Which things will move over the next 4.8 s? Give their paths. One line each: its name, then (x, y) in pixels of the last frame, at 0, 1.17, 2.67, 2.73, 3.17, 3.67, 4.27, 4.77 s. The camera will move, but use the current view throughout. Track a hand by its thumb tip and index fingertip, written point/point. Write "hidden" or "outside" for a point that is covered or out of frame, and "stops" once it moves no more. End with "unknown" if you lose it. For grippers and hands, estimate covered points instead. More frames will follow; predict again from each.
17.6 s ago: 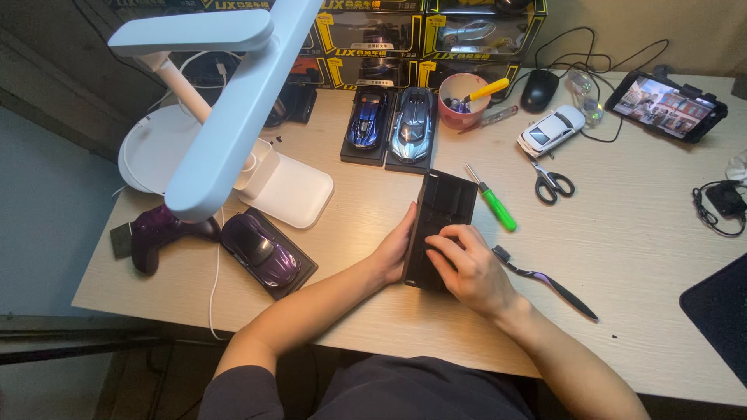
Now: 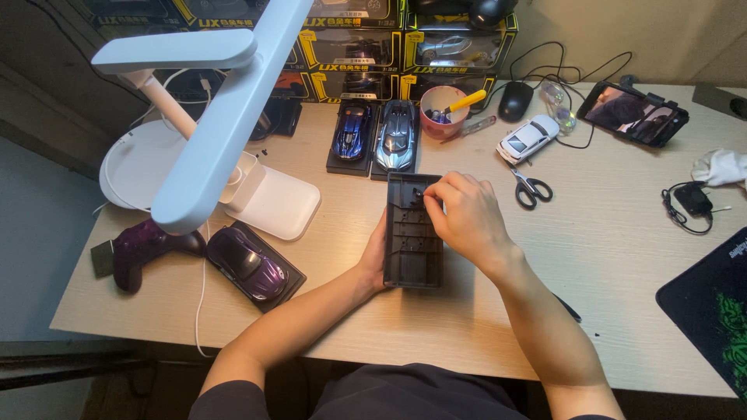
black rectangular plastic display base: (414, 231) (419, 224) (594, 220) stops
right hand: (428, 196)/(429, 198) (446, 207)/(461, 229) (640, 203)/(652, 212) (654, 193)/(666, 202) (535, 192)/(544, 197) (470, 226)/(486, 223) unknown

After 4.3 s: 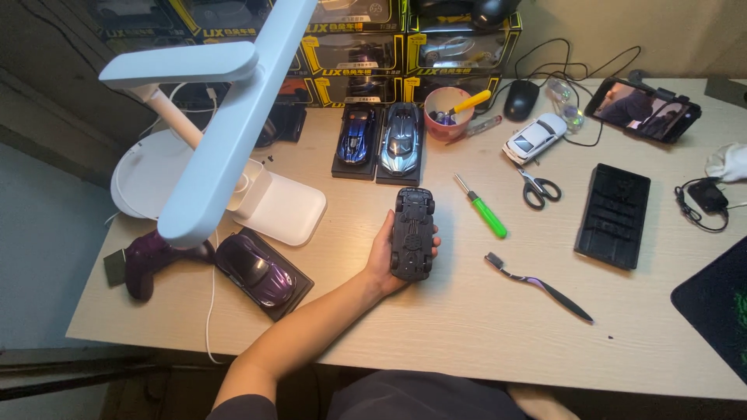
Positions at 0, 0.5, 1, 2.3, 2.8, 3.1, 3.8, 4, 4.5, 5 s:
green-handled screwdriver: (483, 210) (483, 210) (483, 210) (447, 268) (410, 268) (411, 268) (417, 264) stops

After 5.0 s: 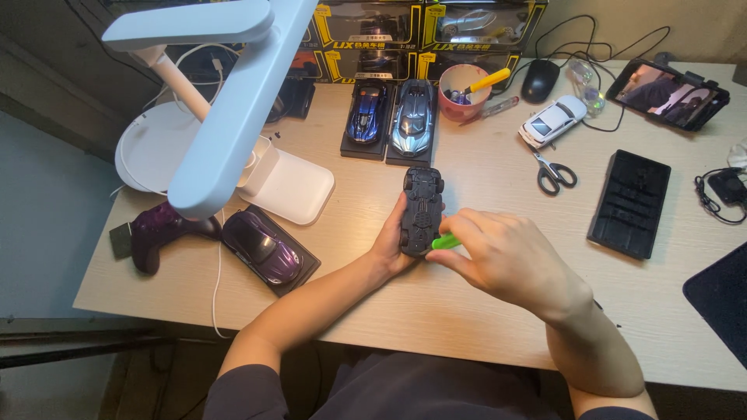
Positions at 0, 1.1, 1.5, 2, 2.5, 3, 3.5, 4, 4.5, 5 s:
black model car: (420, 211) (423, 212) (419, 210) (404, 199) (378, 176) (398, 190) stops
green-handled screwdriver: (445, 241) (437, 250) (451, 260) (436, 244) (435, 241) (428, 238) (435, 234) (439, 223) (437, 224) (439, 229)
left hand: (403, 192)/(438, 199) (406, 192)/(440, 199) (399, 191)/(439, 197) (404, 198)/(422, 197) (400, 200)/(390, 172) (408, 204)/(418, 187) stops
right hand: (439, 244)/(447, 234) (433, 259)/(437, 248) (451, 268)/(452, 253) (444, 245)/(450, 243) (443, 251)/(460, 258) (438, 241)/(437, 235) (430, 236)/(438, 215) (438, 224)/(447, 213) (435, 224)/(439, 203) (441, 228)/(446, 204)

